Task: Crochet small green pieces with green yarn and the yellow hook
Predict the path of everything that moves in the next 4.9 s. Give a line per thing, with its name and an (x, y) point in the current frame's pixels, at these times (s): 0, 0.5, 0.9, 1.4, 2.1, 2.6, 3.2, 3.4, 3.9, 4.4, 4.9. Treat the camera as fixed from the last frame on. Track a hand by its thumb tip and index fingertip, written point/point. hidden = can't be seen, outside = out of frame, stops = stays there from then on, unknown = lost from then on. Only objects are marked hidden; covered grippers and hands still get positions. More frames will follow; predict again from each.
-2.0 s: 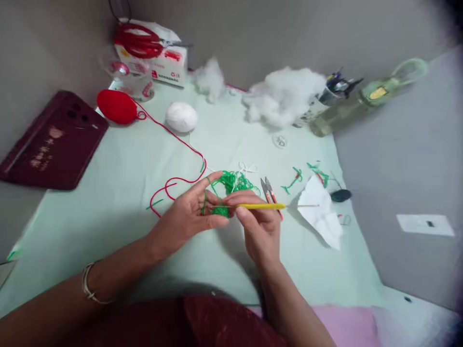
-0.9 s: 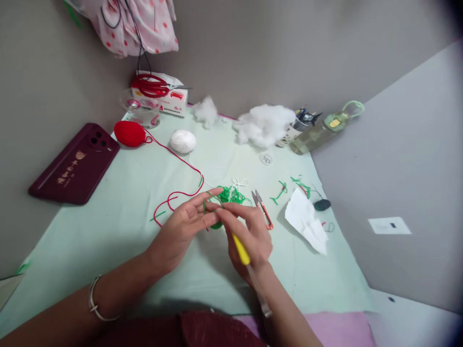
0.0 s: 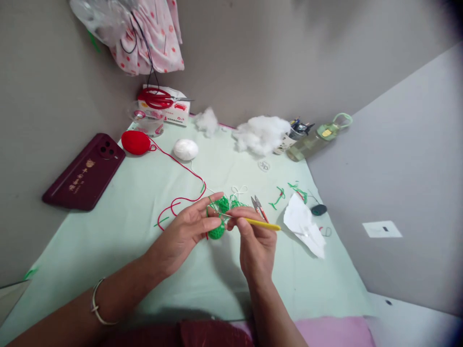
yellow crochet hook: (262, 225) (230, 262) (247, 252) (262, 225) (247, 252) (255, 255) (259, 236) (258, 235) (261, 226) (271, 221) (272, 224)
small green crocheted ball: (216, 229) (215, 233) (216, 232) (219, 232) (214, 230) (220, 238) (213, 239) (214, 241) (219, 236) (210, 233) (206, 236)
loose green yarn: (226, 204) (231, 206) (227, 205) (226, 207) (223, 205) (219, 207) (218, 214) (219, 214) (217, 216) (222, 227) (221, 231)
right hand: (240, 219)/(234, 216) (222, 232)/(212, 222) (228, 227)/(220, 218) (237, 219)/(230, 217) (228, 228)/(219, 219) (233, 227)/(227, 220) (236, 222)/(230, 218) (231, 225)/(223, 218) (240, 218)/(232, 217) (248, 217)/(241, 217) (247, 218)/(240, 217)

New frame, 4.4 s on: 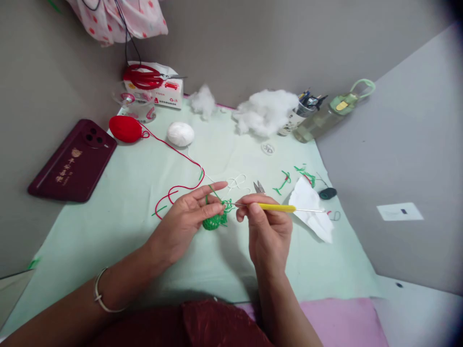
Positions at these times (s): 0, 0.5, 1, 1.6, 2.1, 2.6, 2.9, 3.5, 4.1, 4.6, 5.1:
yellow crochet hook: (275, 207) (276, 210) (275, 205) (243, 250) (267, 206) (260, 214) (247, 217) (218, 152) (232, 157) (217, 153) (216, 155)
small green crocheted ball: (211, 221) (207, 223) (209, 221) (211, 210) (204, 231) (206, 231) (206, 233) (195, 152) (204, 164) (195, 161) (195, 159)
loose green yarn: (224, 214) (223, 218) (221, 218) (219, 196) (219, 226) (215, 226) (213, 227) (186, 176) (176, 187) (176, 189) (176, 191)
orange thread snips: (260, 189) (260, 189) (260, 189) (260, 189) (260, 189) (260, 189) (260, 189) (263, 188) (208, 181) stops
left hand: (226, 203)/(226, 185) (227, 202)/(231, 188) (227, 204)/(228, 187) (231, 209)/(226, 183) (229, 204)/(232, 192) (230, 202)/(229, 194) (228, 204)/(226, 196) (201, 133)/(198, 134) (204, 139)/(212, 133) (188, 133)/(199, 126) (194, 131)/(194, 128)
right hand: (250, 204)/(242, 204) (249, 205)/(242, 204) (251, 203)/(244, 204) (231, 215)/(220, 208) (242, 202)/(236, 200) (238, 206)/(229, 207) (235, 212)/(231, 203) (276, 191)/(265, 195) (205, 190)/(209, 191) (212, 188)/(212, 191) (221, 180)/(223, 188)

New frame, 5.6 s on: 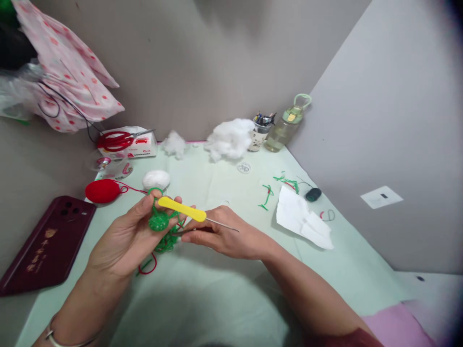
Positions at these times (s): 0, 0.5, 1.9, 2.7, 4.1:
yellow crochet hook: (182, 209) (216, 204) (230, 179) (188, 196) (285, 189)
small green crocheted ball: (158, 221) (184, 230) (220, 183) hidden (193, 200)
loose green yarn: (167, 241) (175, 210) (175, 210) (176, 193) (166, 241)
orange thread snips: (182, 230) (199, 224) stops
left hand: (156, 193)/(151, 195) (195, 209)/(193, 207) (120, 239)/(126, 227) (143, 240)/(141, 228) (121, 330)/(127, 286)
right hand: (182, 241)/(184, 246) (211, 196)/(194, 179) (210, 185)/(209, 176) (168, 208)/(171, 200) (264, 186)/(265, 187)

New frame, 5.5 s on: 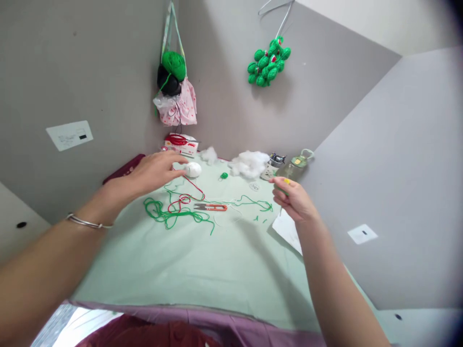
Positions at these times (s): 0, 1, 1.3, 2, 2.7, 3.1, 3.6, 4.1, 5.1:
yellow crochet hook: (287, 181) (254, 193) (252, 174) (232, 188) (229, 219) (231, 238) (243, 250) (237, 255) (240, 260)
loose green yarn: (168, 212) (173, 204) (176, 214) (187, 217) (166, 212) (167, 212) (166, 212) (169, 213) (171, 216)
left hand: (193, 166)/(190, 164) (209, 211)/(209, 211) (211, 178)/(212, 173) (203, 202)/(204, 198) (209, 230)/(206, 236) (207, 226)/(206, 236) (211, 239)/(210, 253) (217, 250)/(217, 254) (218, 260)/(214, 262)
right hand: (274, 177)/(273, 182) (241, 190)/(242, 187) (238, 175)/(238, 180) (215, 192)/(220, 199) (215, 222)/(216, 231) (212, 234)/(212, 237) (223, 239)/(223, 239) (216, 254)/(216, 253) (216, 250)/(217, 256)

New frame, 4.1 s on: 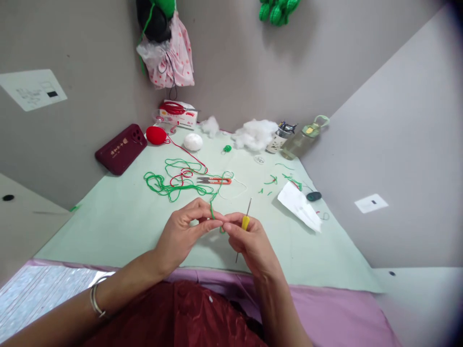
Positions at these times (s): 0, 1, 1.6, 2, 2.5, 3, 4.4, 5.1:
yellow crochet hook: (245, 225) (247, 229) (225, 283) (308, 212) (239, 222) (240, 221) (253, 230) (244, 254)
left hand: (223, 220)/(223, 223) (224, 229)/(220, 231) (215, 215)/(210, 215) (216, 214)/(210, 214) (220, 217)/(215, 220) (219, 215)/(215, 217) (216, 217)/(209, 208) (220, 218)/(212, 212)
right hand: (223, 224)/(222, 223) (222, 221)/(223, 226) (206, 301)/(206, 306) (287, 205)/(288, 207) (218, 219)/(218, 226) (221, 217)/(221, 223) (272, 214)/(244, 221) (230, 239)/(227, 234)

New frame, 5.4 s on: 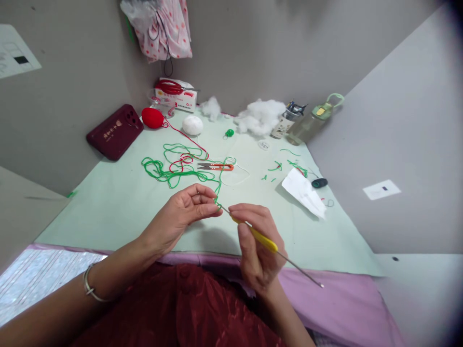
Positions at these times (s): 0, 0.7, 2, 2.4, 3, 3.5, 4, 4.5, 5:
yellow crochet hook: (258, 236) (256, 257) (258, 205) (261, 203) (271, 207) (275, 208) (277, 216) (272, 219) (264, 238)
loose green yarn: (167, 171) (167, 170) (168, 170) (162, 170) (189, 159) (170, 170) stops
left hand: (223, 204)/(215, 198) (223, 205)/(216, 198) (228, 217)/(218, 204) (210, 186)/(209, 181) (169, 120)/(205, 154) (231, 199)/(240, 198) (236, 208)/(238, 200) (231, 215)/(227, 177) (231, 216)/(221, 171)
right hand: (242, 226)/(232, 215) (234, 234)/(223, 220) (246, 202)/(241, 199) (252, 201)/(247, 200) (265, 208)/(255, 211) (264, 206)/(256, 208) (258, 209)/(250, 208) (250, 213)/(244, 209) (238, 223)/(234, 215)

